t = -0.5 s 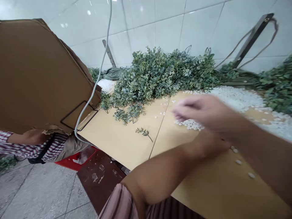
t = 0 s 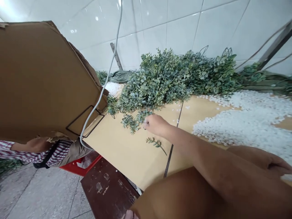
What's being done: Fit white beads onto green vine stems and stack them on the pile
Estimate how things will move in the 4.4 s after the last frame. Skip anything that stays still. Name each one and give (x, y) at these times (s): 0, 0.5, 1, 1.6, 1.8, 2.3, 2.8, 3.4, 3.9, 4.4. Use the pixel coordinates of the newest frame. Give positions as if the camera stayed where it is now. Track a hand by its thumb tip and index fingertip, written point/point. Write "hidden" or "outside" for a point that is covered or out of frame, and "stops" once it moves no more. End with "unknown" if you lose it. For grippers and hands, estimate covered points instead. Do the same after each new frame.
green vine sprig with looped stem: (141, 119) outside outside outside outside outside outside outside outside outside
right hand: (143, 125)/(145, 127) outside outside outside outside outside outside outside outside outside

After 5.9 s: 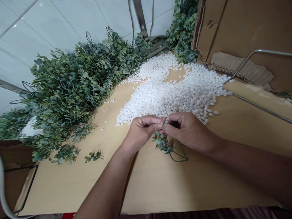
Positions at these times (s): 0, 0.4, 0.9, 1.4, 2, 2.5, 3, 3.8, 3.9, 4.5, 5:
green vine sprig with looped stem: (165, 142) (167, 132) (165, 126) (169, 121) (169, 127) (169, 124) (170, 123) (170, 124) (170, 124) (170, 125) (170, 127)
small white bead: (162, 123) (161, 121) (159, 118) hidden hidden (167, 115) (168, 115) (168, 117) (168, 117) (169, 118) (167, 120)
left hand: (170, 125)/(167, 124) (158, 123)/(159, 121) (161, 122)/(158, 120) (163, 125)/(161, 120) (153, 122)/(159, 120) (161, 119)/(160, 115) (161, 119)/(159, 118) (162, 121)/(159, 118) (162, 121)/(159, 118) (163, 121)/(160, 118) (166, 123)/(161, 122)
right hand: (163, 127)/(167, 134) (162, 116)/(164, 122) (161, 127)/(160, 120) (167, 118)/(169, 122) (160, 124)/(164, 129) (160, 124)/(167, 129) (163, 123)/(177, 129) (165, 123)/(176, 130) (165, 123)/(176, 130) (166, 124)/(169, 130) (166, 125)/(172, 132)

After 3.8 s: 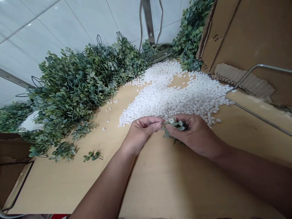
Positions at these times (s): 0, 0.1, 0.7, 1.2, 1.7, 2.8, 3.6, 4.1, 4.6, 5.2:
green vine sprig with looped stem: (173, 128) (174, 128) (174, 129) (173, 131) (173, 128) (176, 125) (184, 119) (184, 121) (179, 124) (180, 124)
small white bead: (172, 121) (172, 121) (172, 123) (170, 124) (172, 119) (174, 114) (182, 113) (179, 116) (175, 120) (176, 122)
left hand: (166, 125)/(163, 122) (166, 125)/(163, 122) (167, 124)/(164, 121) (170, 127)/(165, 126) (167, 122)/(164, 121) (167, 124)/(164, 122) (145, 119)/(148, 120) (150, 117)/(151, 118) (168, 125)/(166, 122) (169, 124)/(165, 123)
right hand: (168, 127)/(180, 135) (168, 127)/(179, 134) (169, 128)/(172, 134) (169, 129)/(175, 136) (168, 125)/(177, 132) (167, 128)/(174, 134) (172, 123)/(187, 129) (170, 125)/(185, 131) (169, 127)/(176, 134) (170, 128)/(183, 133)

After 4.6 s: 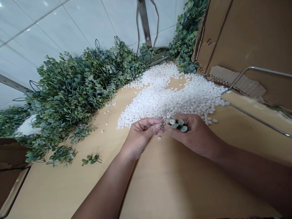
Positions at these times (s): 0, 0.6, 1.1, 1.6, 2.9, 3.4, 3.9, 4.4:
right hand: (166, 128)/(174, 135) (168, 129)/(180, 134) (169, 129)/(181, 133) (169, 128)/(179, 132) (166, 130)/(174, 135) (167, 129)/(177, 134) (167, 128)/(175, 133) (167, 129)/(177, 133)

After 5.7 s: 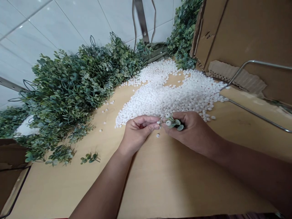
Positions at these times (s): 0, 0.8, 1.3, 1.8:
small white bead: (168, 123) (171, 124) (168, 127) (166, 128)

